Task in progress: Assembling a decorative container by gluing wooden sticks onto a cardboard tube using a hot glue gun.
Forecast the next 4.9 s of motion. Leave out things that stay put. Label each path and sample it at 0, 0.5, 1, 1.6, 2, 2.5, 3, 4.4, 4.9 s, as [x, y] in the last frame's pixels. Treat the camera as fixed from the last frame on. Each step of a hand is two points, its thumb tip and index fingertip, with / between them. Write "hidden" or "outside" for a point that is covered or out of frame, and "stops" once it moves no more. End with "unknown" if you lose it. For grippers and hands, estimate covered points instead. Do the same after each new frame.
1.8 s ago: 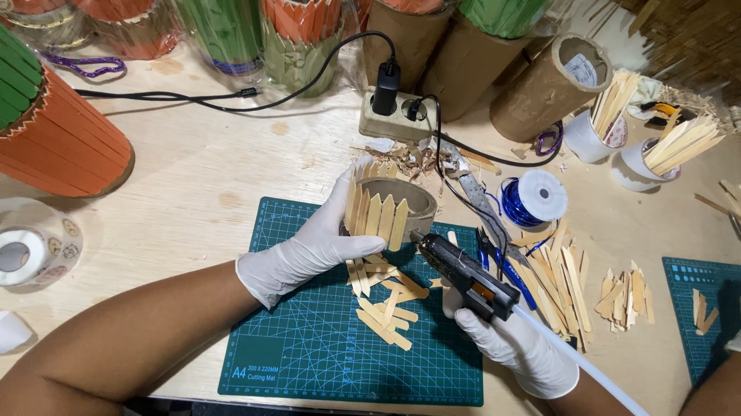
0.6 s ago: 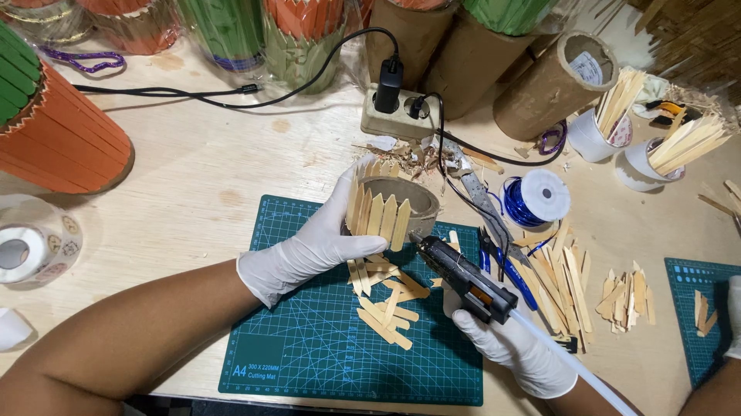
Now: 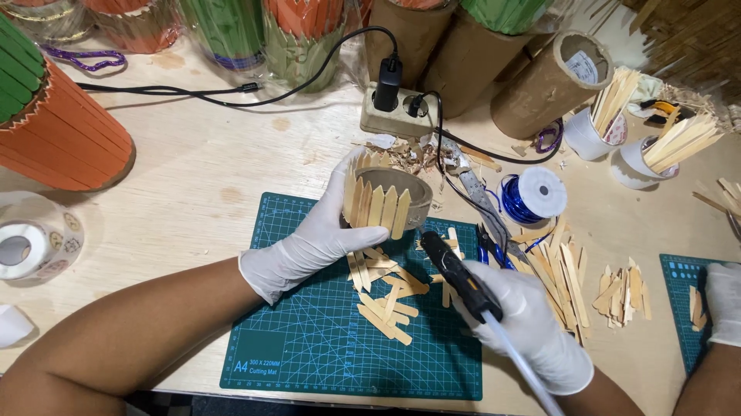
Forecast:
cardboard ring with pointed sticks: [387, 198] [386, 197] [388, 198] [388, 198] [396, 208] [396, 210] [400, 218] stops
black hot glue gun: [461, 275] [557, 188] stops
pointed wooden stick: hidden hidden hidden hidden [466, 250] [450, 258] [427, 255] [421, 243] [421, 243]
left hand: [386, 231]/[363, 149] [386, 232]/[367, 148] [387, 231]/[365, 148] [385, 231]/[365, 148] [387, 248]/[377, 157] [387, 248]/[378, 160] [394, 255]/[390, 162] stops
right hand: [466, 295]/[462, 263] [546, 208]/[577, 185] [458, 288]/[432, 284] [414, 314]/[404, 315] [459, 264]/[467, 229] [439, 277]/[457, 222] [410, 275]/[452, 225] [407, 258]/[436, 218] [403, 257]/[435, 217]

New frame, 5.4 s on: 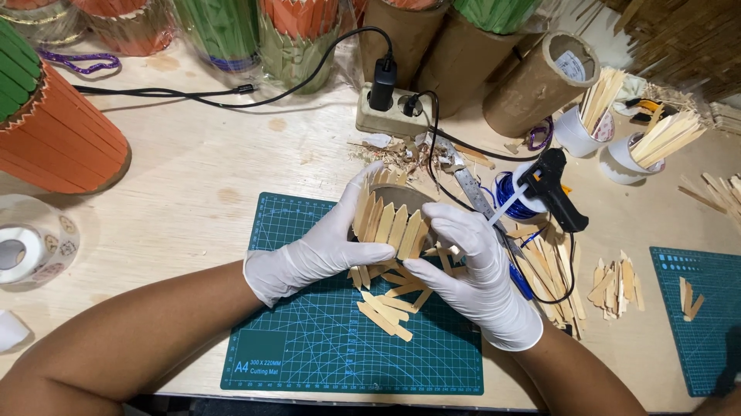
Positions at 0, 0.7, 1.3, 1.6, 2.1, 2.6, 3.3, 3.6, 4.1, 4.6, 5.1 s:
cardboard ring with pointed sticks: [394, 216] [392, 217] [398, 219] [396, 219] [383, 196] [377, 200] [382, 205] [381, 206] [380, 202] [373, 192] [377, 193]
black hot glue gun: [551, 187] [551, 187] [551, 187] [548, 185] [572, 163] [497, 247] [456, 278] [461, 275] [544, 188] stops
pointed wooden stick: [419, 238] [418, 239] [416, 239] [412, 236] [387, 197] [384, 216] [389, 225] [389, 226] [386, 220] [377, 206] [378, 206]
left hand: [393, 255]/[382, 161] [393, 255]/[382, 160] [389, 256]/[379, 159] [387, 252]/[376, 160] [368, 218]/[365, 156] [373, 223]/[356, 146] [379, 229]/[361, 149] [379, 235]/[360, 149] [376, 225]/[363, 150] [365, 211]/[356, 145] [370, 212]/[359, 146]
right hand: [403, 254]/[433, 212] [401, 255]/[431, 215] [523, 226]/[544, 188] [539, 211]/[570, 176] [558, 195]/[571, 165] [475, 282]/[460, 253] [439, 306]/[416, 282] [445, 301]/[425, 281] [538, 230]/[552, 189] [550, 257]/[548, 239] [522, 342]/[521, 323]

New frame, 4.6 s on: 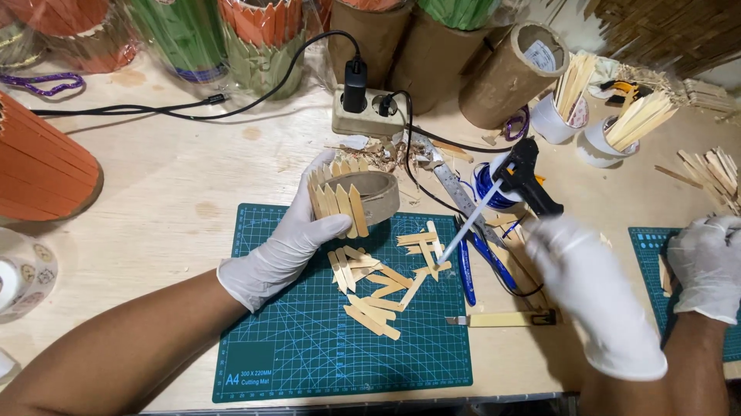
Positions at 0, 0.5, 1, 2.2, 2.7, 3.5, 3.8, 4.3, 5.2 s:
cardboard ring with pointed sticks: [353, 199] [357, 200] [363, 210] [365, 214] stops
pointed wooden stick: [358, 211] [359, 212] [366, 223] [367, 230] [367, 232] stops
pale yellow utility knife: [501, 319] [501, 323] [462, 294] [405, 218] [404, 220] [407, 224] [404, 231] stops
left hand: [345, 220]/[334, 151] [350, 221]/[337, 152] [352, 233]/[344, 157] [351, 229]/[354, 161] [351, 232]/[354, 161] [357, 236]/[358, 164] stops
right hand: [534, 247]/[532, 230] [512, 331]/[511, 312] [502, 303]/[468, 255] [421, 256]/[410, 203] [417, 257]/[406, 205] [419, 260]/[405, 208] [420, 261]/[404, 209] [414, 260]/[398, 214] [415, 258]/[400, 212]

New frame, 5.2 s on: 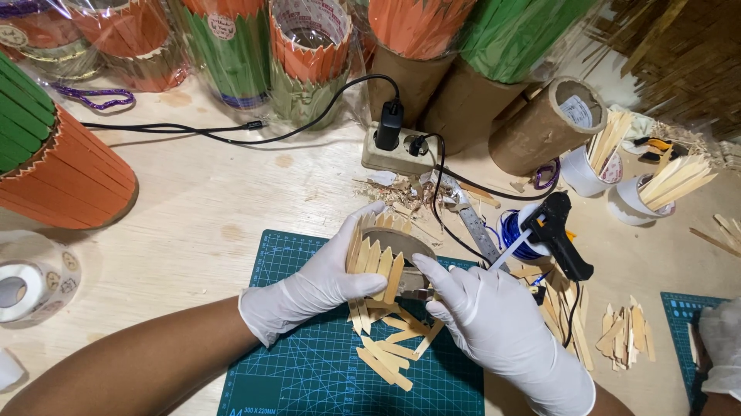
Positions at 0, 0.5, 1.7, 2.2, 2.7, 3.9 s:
pale yellow utility knife: [432, 295] [425, 288] [431, 288] [428, 285] [439, 291] [428, 279]
right hand: [433, 304]/[423, 256] [432, 289]/[423, 249] [431, 297]/[425, 248] [430, 293]/[423, 247] [428, 299]/[426, 243] [425, 287]/[418, 241]

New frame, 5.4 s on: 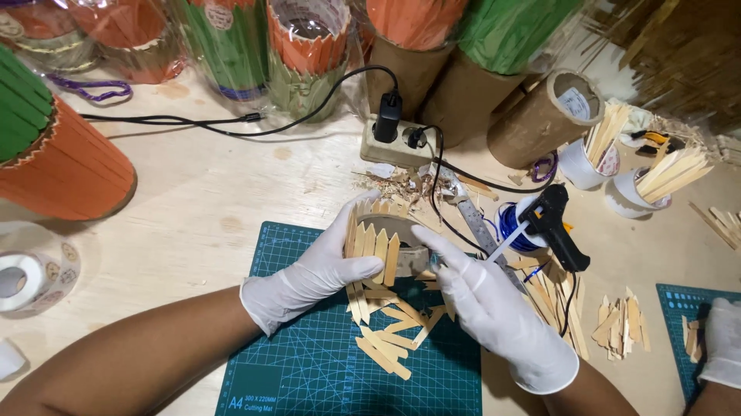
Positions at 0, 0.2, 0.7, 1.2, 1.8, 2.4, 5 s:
pale yellow utility knife: [435, 269] [437, 277] [439, 271] [438, 290] [462, 270] [461, 293] hidden
right hand: [445, 274]/[419, 229] [429, 286]/[428, 231] [438, 276]/[432, 223] [444, 287]/[450, 286] [455, 279]/[459, 260] [454, 302]/[449, 293] unknown

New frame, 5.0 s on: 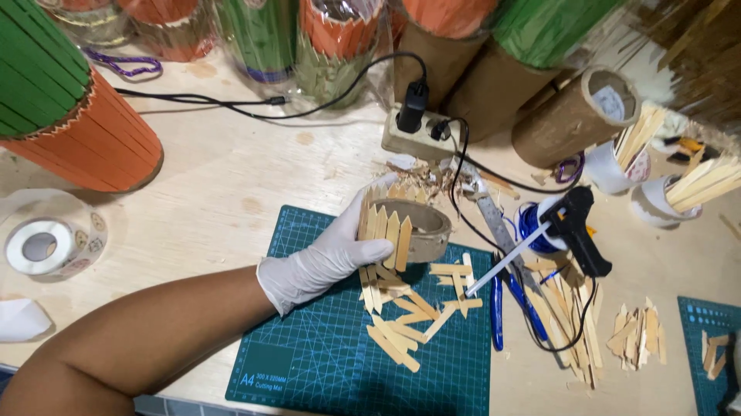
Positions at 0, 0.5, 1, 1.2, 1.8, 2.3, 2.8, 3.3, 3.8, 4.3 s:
pale yellow utility knife: hidden [473, 287] [445, 273] [440, 273] [441, 272] [441, 273] [438, 271] [435, 267] [446, 272] [436, 267]

